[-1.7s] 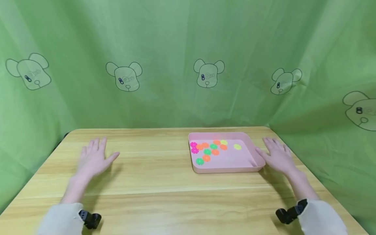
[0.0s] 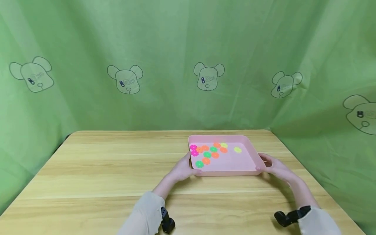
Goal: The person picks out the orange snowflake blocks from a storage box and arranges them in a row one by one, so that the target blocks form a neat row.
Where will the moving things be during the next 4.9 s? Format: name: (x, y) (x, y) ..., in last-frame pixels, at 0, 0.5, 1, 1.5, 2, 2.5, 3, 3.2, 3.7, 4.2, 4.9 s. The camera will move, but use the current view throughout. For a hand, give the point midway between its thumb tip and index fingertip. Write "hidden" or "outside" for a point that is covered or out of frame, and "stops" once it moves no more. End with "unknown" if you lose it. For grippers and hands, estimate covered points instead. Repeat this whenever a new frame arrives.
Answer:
pink plastic tray: (225, 155) (221, 156) (211, 158) (200, 160) (189, 166) (180, 171) (175, 174) (174, 175) stops
orange snowflake block: (223, 150) (220, 151) (210, 152) (201, 155) (191, 159) (183, 163) (179, 166) stops
orange snowflake block: (215, 155) (211, 156) (201, 158) (191, 161) (181, 166) (172, 169) (168, 173) stops
orange snowflake block: (217, 145) (213, 146) (203, 147) (194, 149) (184, 153) (177, 157) (172, 160) stops
left hand: (213, 159) (203, 161) (192, 163) (180, 167) (167, 173) (156, 178) (151, 183) (150, 184) (149, 185) (149, 175) (147, 176)
right hand: (265, 159) (261, 161) (252, 163) (242, 165) (233, 171) (226, 176) (222, 180) (222, 181) (223, 184) (224, 161) (203, 152)

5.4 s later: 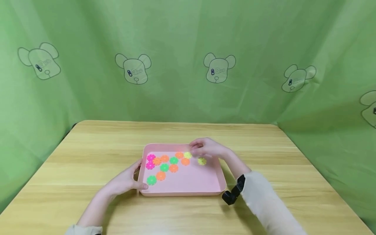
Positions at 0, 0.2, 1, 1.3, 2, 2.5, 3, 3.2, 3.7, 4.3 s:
orange snowflake block: (186, 161) (186, 161) (186, 161) (186, 161) (185, 162) (185, 162) (186, 161) (185, 160) (195, 149) (223, 147)
right hand: (199, 148) (195, 150) (194, 159) (194, 161) (195, 163) (196, 162) (196, 159) (195, 158) (204, 146) (232, 145)

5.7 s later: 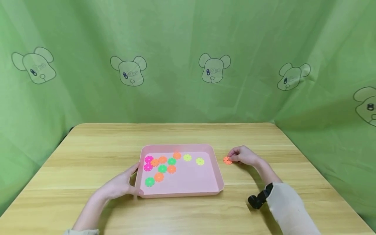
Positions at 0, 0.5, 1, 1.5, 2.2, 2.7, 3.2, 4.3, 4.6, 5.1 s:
right hand: (237, 158) (238, 157) (237, 147) (219, 135) (195, 142) (183, 151) (180, 157) (181, 167) (183, 166) (183, 163)

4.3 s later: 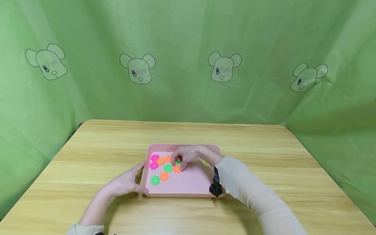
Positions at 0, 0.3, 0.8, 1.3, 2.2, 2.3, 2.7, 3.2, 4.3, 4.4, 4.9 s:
orange snowflake block: (177, 169) (178, 169) (178, 168) (179, 163) (195, 149) (200, 148) (219, 151) (243, 155) (245, 163) stops
right hand: (187, 167) (189, 167) (189, 164) (189, 161) (206, 148) (210, 147) (229, 149) (252, 153) (255, 161) stops

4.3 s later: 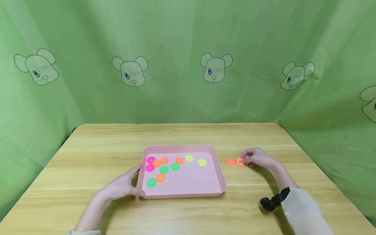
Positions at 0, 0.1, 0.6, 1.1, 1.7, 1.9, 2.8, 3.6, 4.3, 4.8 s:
right hand: (250, 159) (249, 159) (250, 160) (250, 160) (249, 156) (249, 151) (219, 140) (193, 147) (189, 153) (188, 156)

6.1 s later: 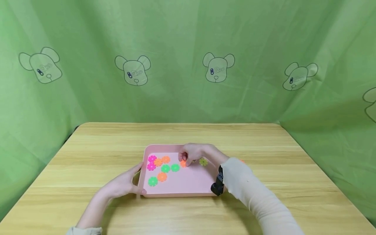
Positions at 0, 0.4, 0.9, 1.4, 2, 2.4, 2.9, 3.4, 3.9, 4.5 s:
orange snowflake block: (184, 163) (184, 163) (184, 163) (182, 161) (189, 149) (205, 146) (231, 147) (247, 152) (257, 160) (254, 161)
right hand: (193, 163) (194, 163) (194, 163) (192, 160) (197, 147) (214, 143) (240, 146) (256, 151) (266, 158) (264, 159)

